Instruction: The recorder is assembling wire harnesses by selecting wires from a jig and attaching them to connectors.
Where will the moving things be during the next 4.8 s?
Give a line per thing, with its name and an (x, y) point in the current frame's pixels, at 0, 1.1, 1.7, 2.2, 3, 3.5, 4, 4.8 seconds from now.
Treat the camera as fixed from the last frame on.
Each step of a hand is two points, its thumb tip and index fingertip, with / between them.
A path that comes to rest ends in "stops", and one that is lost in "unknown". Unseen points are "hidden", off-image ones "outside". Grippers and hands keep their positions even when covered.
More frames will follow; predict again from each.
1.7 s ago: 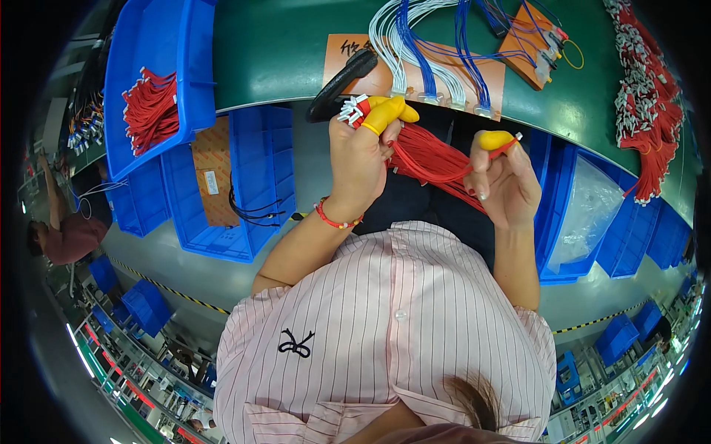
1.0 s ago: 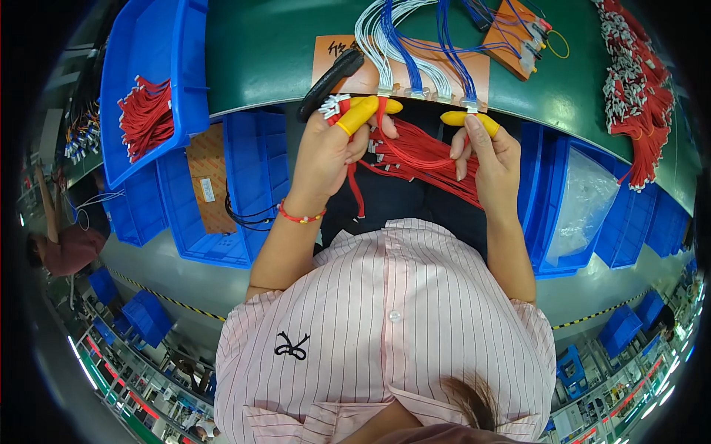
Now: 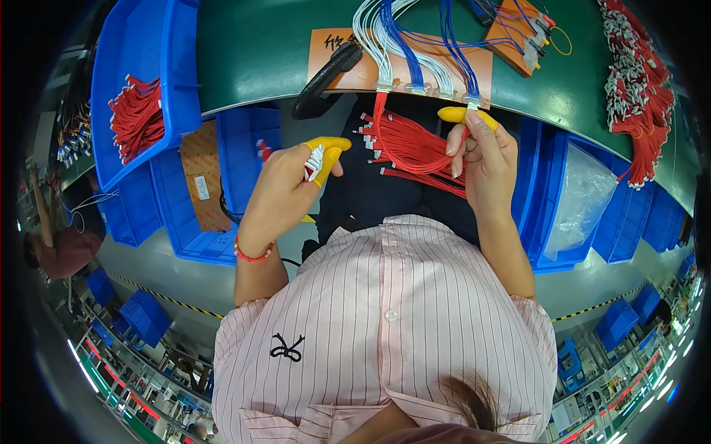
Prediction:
handful of red wires with white connectors: (311, 166) (334, 127) (351, 118) (361, 161) (355, 116) (353, 108) (340, 117) (328, 123)
red wire harness with white plugs: (418, 170) (420, 170) (433, 152) hidden hidden hidden hidden hidden
red wire harness with white plugs: hidden hidden hidden (404, 160) (415, 181) (417, 170) (420, 171) (403, 169)
left hand: (314, 167)/(343, 151) (362, 121)/(382, 117) (378, 105)/(403, 138) (387, 148)/(402, 151) (378, 110)/(402, 123) (377, 103)/(400, 112) (367, 115)/(388, 117) (357, 112)/(378, 114)
right hand: (481, 113)/(450, 117) (483, 110)/(451, 108) (414, 179)/(419, 170) (409, 165)/(417, 155) (459, 131)/(444, 123) (464, 124)/(451, 119) (478, 116)/(464, 112) (446, 152)/(442, 150)

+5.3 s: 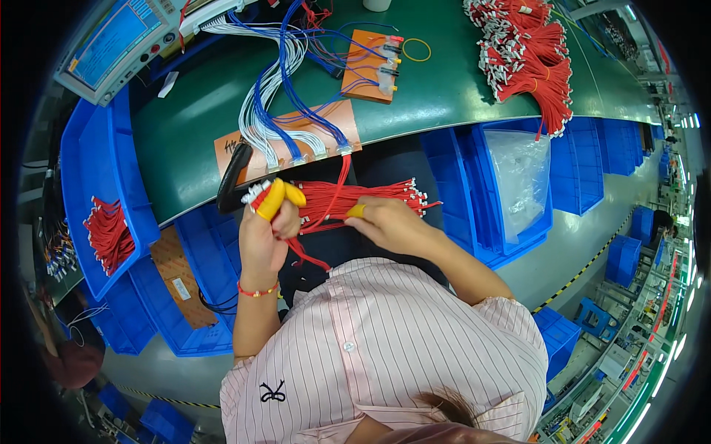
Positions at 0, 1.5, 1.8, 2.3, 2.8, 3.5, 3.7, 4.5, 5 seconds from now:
handful of red wires with white connectors: (259, 200) (258, 197) (257, 196) (241, 204) (238, 214) (248, 198) stops
red wire harness with white plugs: hidden (333, 193) (325, 214) (322, 220) (322, 228) (330, 216) (328, 212) (333, 212) (335, 214)
left hand: (274, 189)/(295, 199) (283, 184)/(293, 185) (278, 181)/(291, 177) (259, 190)/(280, 184) (257, 200)/(278, 192) (263, 179)/(285, 176) (261, 183)/(281, 181) stops
right hand: (354, 223)/(358, 219) (388, 167)/(370, 158) (355, 175)/(342, 169) (358, 155)/(346, 160) (359, 153)/(344, 161) (545, 62)/(546, 58) (531, 66)/(532, 64) (526, 8)/(524, 10) outside

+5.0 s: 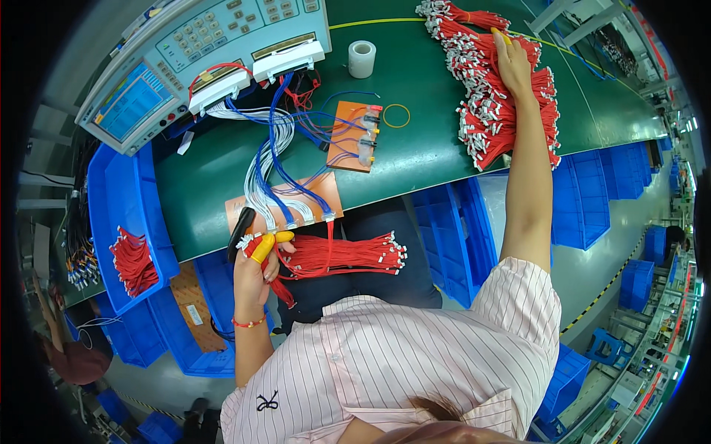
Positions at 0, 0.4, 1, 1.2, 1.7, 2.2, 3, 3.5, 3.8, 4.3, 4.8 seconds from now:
handful of red wires with white connectors: (252, 246) (256, 249) (263, 253) (227, 282) (239, 296) (277, 275) (264, 249) (259, 248) (255, 259) (256, 260) (266, 243)
red wire harness with white plugs: (325, 266) (327, 262) (326, 275) (288, 307) hidden hidden hidden hidden hidden hidden hidden
red wire harness with white plugs: hidden hidden hidden hidden hidden (305, 261) (320, 269) (316, 272) (317, 272) (323, 272) (320, 261)
left hand: (268, 237)/(283, 237) (269, 238)/(286, 238) (276, 241)/(290, 251) (240, 270)/(260, 283) (260, 287)/(257, 276) (292, 262)/(301, 250) (276, 235)/(293, 240) (274, 234)/(291, 234) (270, 250)/(282, 244) (271, 252)/(285, 248) (276, 229)/(294, 237)
right hand: (497, 38)/(497, 39) (458, 105)/(449, 102) (340, 227)/(327, 240) (331, 295)/(324, 294) (321, 277)/(324, 269) (307, 270)/(311, 261) (353, 250)/(344, 243) (344, 223)/(336, 220) (345, 217)/(336, 219) (349, 212)/(334, 217) (313, 232)/(315, 222)

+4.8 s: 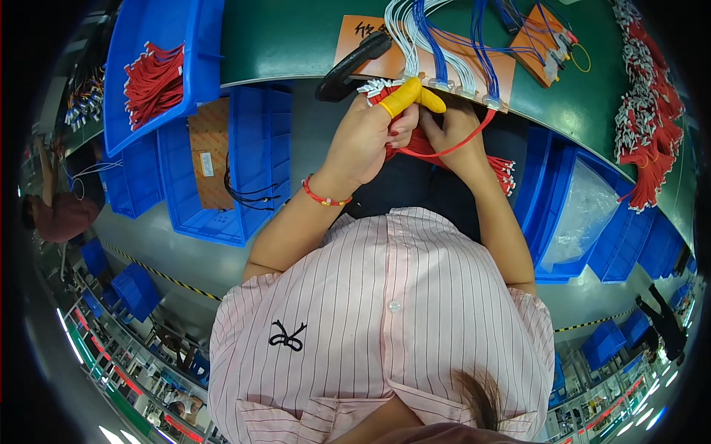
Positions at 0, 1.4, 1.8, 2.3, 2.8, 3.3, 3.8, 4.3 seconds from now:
handful of red wires with white connectors: (379, 94) (368, 118) (358, 110) (362, 98) (363, 94) (335, 122) (380, 92) (373, 143)
red wire harness with white plugs: hidden (433, 129) (437, 130) (440, 163) (435, 155) (432, 169) (443, 163) (435, 198)
left hand: (403, 83)/(424, 105) (400, 109)/(420, 115) (398, 104)/(416, 110) (400, 94)/(412, 97) (394, 89)/(413, 94) (368, 113)/(390, 121) (408, 84)/(427, 96) (397, 137)/(409, 168)
right hand: (424, 111)/(430, 101) (427, 127)/(429, 120) (465, 140)/(457, 127) (493, 159)/(480, 148) (492, 119)/(475, 111) (501, 115)/(481, 112) (439, 128)/(442, 119) (441, 124)/(435, 119)

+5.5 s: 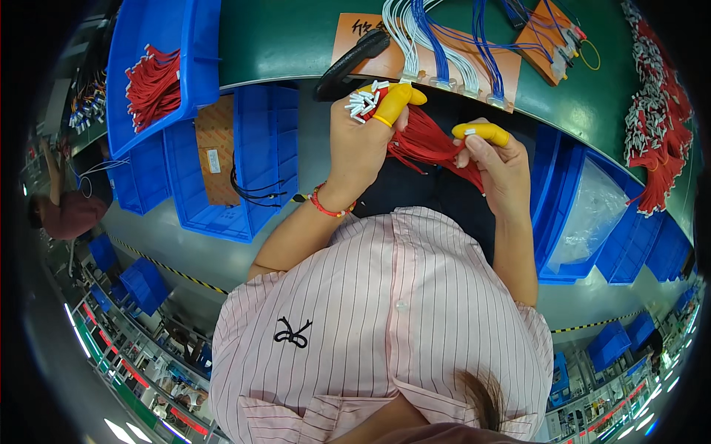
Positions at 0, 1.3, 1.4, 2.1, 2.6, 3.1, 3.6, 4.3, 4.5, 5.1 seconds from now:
handful of red wires with white connectors: (368, 105) (366, 99) (364, 98) (355, 113) (361, 117) (357, 141) (365, 112) (365, 95) (342, 105) (345, 123)
red wire harness with white plugs: (431, 159) (437, 163) (435, 164) (441, 169) (429, 187) hidden hidden hidden hidden hidden
red wire harness with white plugs: hidden hidden hidden hidden hidden (427, 121) (451, 151) (438, 167) stops
left hand: (403, 94)/(416, 100) (402, 92)/(418, 102) (401, 87)/(417, 96) (385, 106)/(410, 108) (390, 109)/(408, 127) (387, 136)/(394, 121) (395, 97)/(417, 114) (397, 86)/(422, 96) (376, 96)/(403, 101) (374, 117)/(400, 123)
right hand: (473, 139)/(463, 128) (509, 115)/(493, 112) (508, 111)/(491, 108) (506, 116)/(487, 107) (472, 158)/(456, 152) (428, 123)/(438, 117) (503, 160)/(499, 149) (497, 119)/(474, 114) (502, 117)/(478, 114) (502, 115)/(479, 116)

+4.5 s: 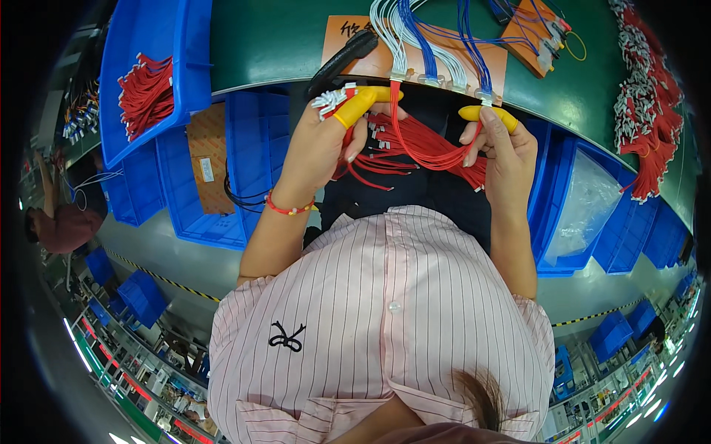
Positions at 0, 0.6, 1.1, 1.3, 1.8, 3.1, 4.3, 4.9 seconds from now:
handful of red wires with white connectors: (332, 107) (335, 124) (342, 116) (357, 96) (369, 114) (359, 98) (357, 99) (399, 172)
red wire harness with white plugs: (433, 165) (432, 167) (436, 171) (439, 165) (446, 158) hidden hidden hidden
red wire harness with white plugs: hidden hidden hidden hidden hidden (440, 160) (441, 160) (448, 210)
left hand: (366, 96)/(392, 100) (365, 117)/(390, 122) (374, 106)/(401, 112) (386, 85)/(413, 94) (401, 104)/(404, 133) (388, 98)/(406, 94) (389, 87)/(410, 92) (427, 173)/(428, 188)
right hand: (490, 111)/(467, 110) (491, 110)/(468, 111) (498, 108)/(473, 108) (489, 111)/(466, 109) (410, 118)/(412, 106) (501, 141)/(483, 130) (471, 120)/(459, 114) (417, 125)/(427, 115)

